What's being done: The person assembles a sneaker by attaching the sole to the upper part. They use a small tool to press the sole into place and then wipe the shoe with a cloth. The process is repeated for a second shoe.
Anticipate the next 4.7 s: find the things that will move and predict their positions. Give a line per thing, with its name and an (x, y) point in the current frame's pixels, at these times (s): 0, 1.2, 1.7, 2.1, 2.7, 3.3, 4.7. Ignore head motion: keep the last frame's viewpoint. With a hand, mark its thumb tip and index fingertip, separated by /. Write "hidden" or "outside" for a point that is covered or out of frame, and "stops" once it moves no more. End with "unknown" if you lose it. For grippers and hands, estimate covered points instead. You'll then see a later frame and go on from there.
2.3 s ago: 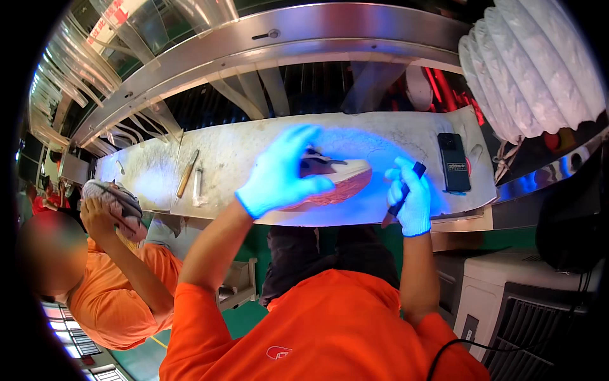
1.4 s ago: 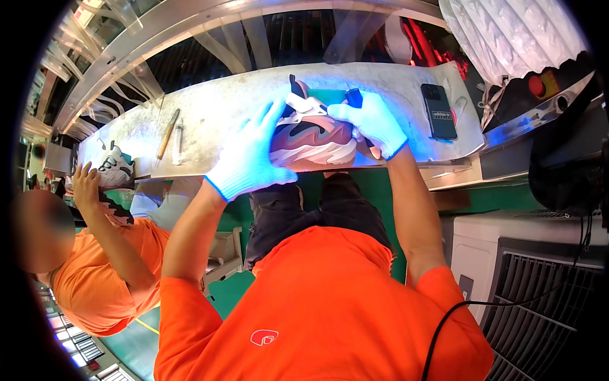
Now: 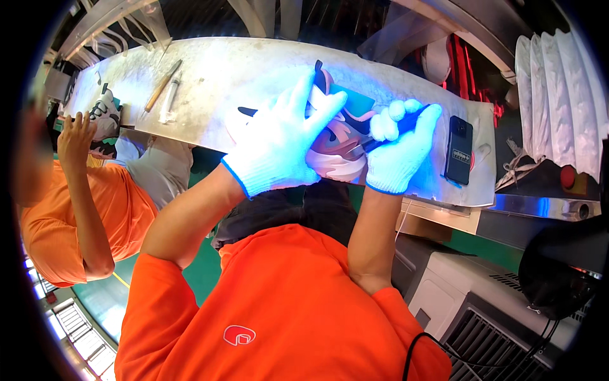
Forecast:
pink, white and black sneaker with sole: (324, 138) (329, 139) (337, 140) (333, 138) (330, 141) (326, 146) (325, 147)
black-handled knife tool: (388, 133) (389, 139) (400, 130) (391, 126) (390, 144) (385, 153) (375, 135)
left hand: (317, 161)/(344, 94) (318, 166)/(352, 99) (318, 164)/(351, 107) (319, 171)/(346, 102) (332, 169)/(348, 102) (325, 173)/(340, 118) (323, 172)/(341, 119)
right hand: (440, 109)/(412, 104) (444, 118)/(413, 118) (429, 88)/(407, 100) (434, 102)/(403, 101) (444, 128)/(418, 124) (437, 129)/(414, 131) (411, 89)/(373, 102)

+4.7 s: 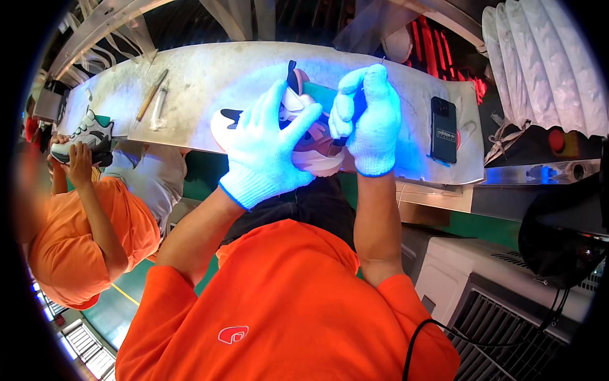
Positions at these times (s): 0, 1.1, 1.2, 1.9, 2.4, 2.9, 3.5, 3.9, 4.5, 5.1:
pink, white and black sneaker with sole: (306, 135) (316, 131) (318, 129) (320, 129) (321, 131) (319, 124) (299, 140) (295, 138) (290, 135) (286, 134)
black-handled knife tool: (350, 116) (346, 114) (346, 113) (345, 107) (350, 105) (373, 86) (381, 113) stops
left hand: (308, 161)/(318, 107) (314, 164)/(329, 102) (316, 163)/(331, 103) (318, 163)/(340, 105) (321, 156)/(334, 115) (307, 154)/(329, 93) (288, 178)/(295, 116) (297, 169)/(290, 117) (302, 167)/(290, 112) (270, 166)/(263, 98)
right hand: (381, 70)/(346, 86) (376, 74)/(359, 78) (372, 71)/(355, 77) (361, 62)/(340, 71) (361, 62)/(344, 71) (357, 68)/(359, 74) (321, 186)/(325, 132) (313, 176)/(314, 139) (301, 155)/(313, 125) (303, 156)/(314, 127)

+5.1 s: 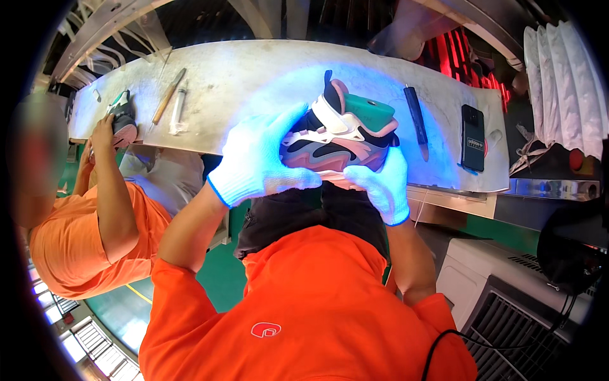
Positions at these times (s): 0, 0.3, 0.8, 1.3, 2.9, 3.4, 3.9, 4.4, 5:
pink, white and black sneaker with sole: (328, 143) (337, 138) (321, 135) (310, 163) (305, 126) (330, 94) (326, 90) (322, 88) (326, 118)
black-handled knife tool: (417, 121) (417, 121) (417, 121) (417, 121) (417, 121) (408, 105) (386, 131) (388, 134) (396, 141)
left hand: (311, 177)/(303, 104) (346, 174)/(316, 115) (242, 140)/(250, 125) (276, 143)/(254, 93) (246, 86)/(248, 80) (315, 129)/(304, 74) (306, 121)/(298, 72) (306, 122)/(292, 74) (240, 94)/(240, 67)
right hand: (346, 167)/(354, 136) (349, 166)/(359, 139) (358, 145)/(369, 124) (343, 179)/(357, 140) (333, 157)/(348, 113) (401, 116)/(423, 94) (377, 134)/(381, 126) (379, 141)/(387, 130) (378, 114)/(362, 100)

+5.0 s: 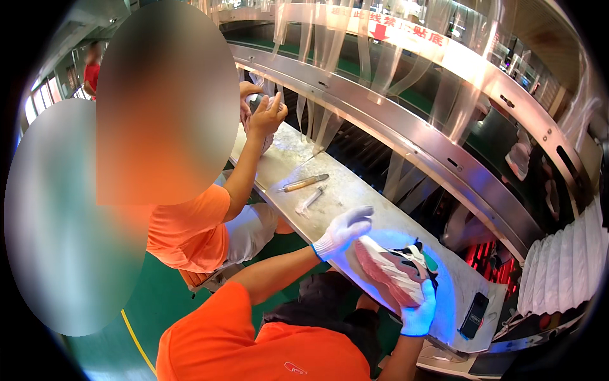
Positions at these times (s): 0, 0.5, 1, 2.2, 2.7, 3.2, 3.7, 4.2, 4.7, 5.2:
pink, white and black sneaker with sole: (395, 270) (542, 85) (531, 87) hidden hidden hidden hidden hidden hidden hidden
black and white shoe upper on green last: hidden hidden hidden hidden (489, 271) (442, 306) (385, 263) (379, 258) (384, 255) (371, 259)
white and pink shoe sole: hidden hidden hidden hidden hidden hidden (551, 192) (539, 199) (522, 207) (408, 297)
left hand: (369, 227)/(370, 209) (365, 244)/(362, 230) (370, 248)/(368, 234) (368, 253)/(367, 242) (364, 250)/(363, 241) (388, 283)/(413, 265) (378, 287)/(378, 253) (376, 280)/(378, 248) (378, 281)/(375, 241) (347, 283)/(359, 271)
right hand: (427, 281)/(421, 269) (555, 123)/(571, 140) (537, 105)/(549, 100) (498, 266)/(505, 264) (509, 269)/(508, 267) (462, 326)/(464, 316) (537, 203)/(559, 209) (540, 192)/(545, 192) (508, 239)/(515, 234) (382, 333)/(394, 326)

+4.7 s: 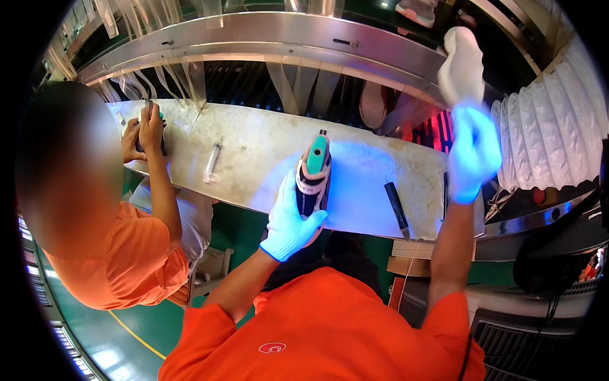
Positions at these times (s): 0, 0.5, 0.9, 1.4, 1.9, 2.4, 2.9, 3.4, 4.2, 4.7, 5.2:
black and white shoe upper on green last: (313, 181) (302, 191) (362, 202) (366, 211) (353, 218) (296, 202) (299, 203) (329, 183) (367, 223) (363, 231) (363, 234)
white and pink shoe sole: (462, 69) (365, 212) (391, 256) (378, 266) (394, 286) (367, 200) (368, 199) (383, 204) (379, 280) (367, 288) (364, 285)
left hand: (322, 212)/(294, 170) (292, 228)/(295, 212) (356, 224)/(363, 182) (349, 245)/(364, 233) (346, 258)/(341, 251) (310, 246)/(319, 243) (312, 251)/(318, 251) (336, 217)/(337, 196) (362, 265)/(358, 261) (347, 292)/(345, 280) (360, 289)/(345, 281)
right hand: (457, 112)/(464, 104) (360, 259)/(367, 248) (393, 263)/(403, 246) (387, 260)/(392, 241) (422, 285)/(421, 265) (367, 248)/(374, 237) (361, 244)/(368, 224) (388, 230)/(398, 224) (386, 274)/(393, 256) (364, 290)/(379, 274) (357, 285)/(375, 276)

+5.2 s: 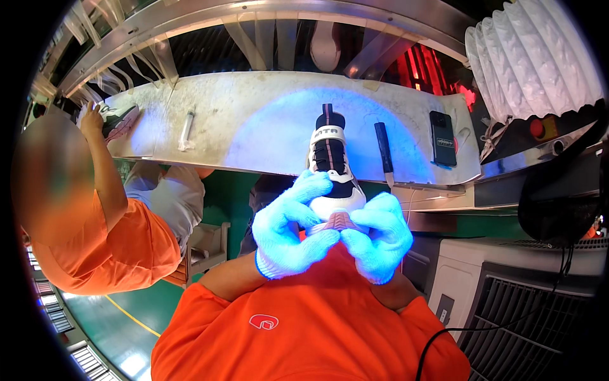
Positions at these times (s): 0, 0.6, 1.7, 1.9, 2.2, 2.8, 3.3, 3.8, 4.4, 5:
black and white shoe upper on green last: (331, 167) (332, 164) (334, 163) (335, 163) (335, 161) (332, 167) (331, 157) (332, 152) (328, 147) (323, 144)
white and pink shoe sole: (336, 225) (339, 219) (336, 218) (337, 218) (340, 217) (348, 233) (327, 213) (323, 206) (317, 201) (297, 202)
left hand: (336, 232)/(318, 224) (338, 226)/(319, 222) (329, 225)/(305, 203) (329, 225)/(305, 200) (333, 225)/(318, 186) (339, 236)/(328, 206) (327, 222)/(319, 181) (321, 226)/(314, 178) (313, 219)/(308, 176) (297, 212)/(286, 180)
right hand: (335, 229)/(351, 215) (340, 224)/(355, 211) (333, 224)/(362, 186) (334, 222)/(363, 184) (336, 223)/(368, 185) (330, 239)/(357, 201) (316, 221)/(352, 169) (317, 214)/(345, 159) (312, 212)/(334, 164) (286, 213)/(307, 173)

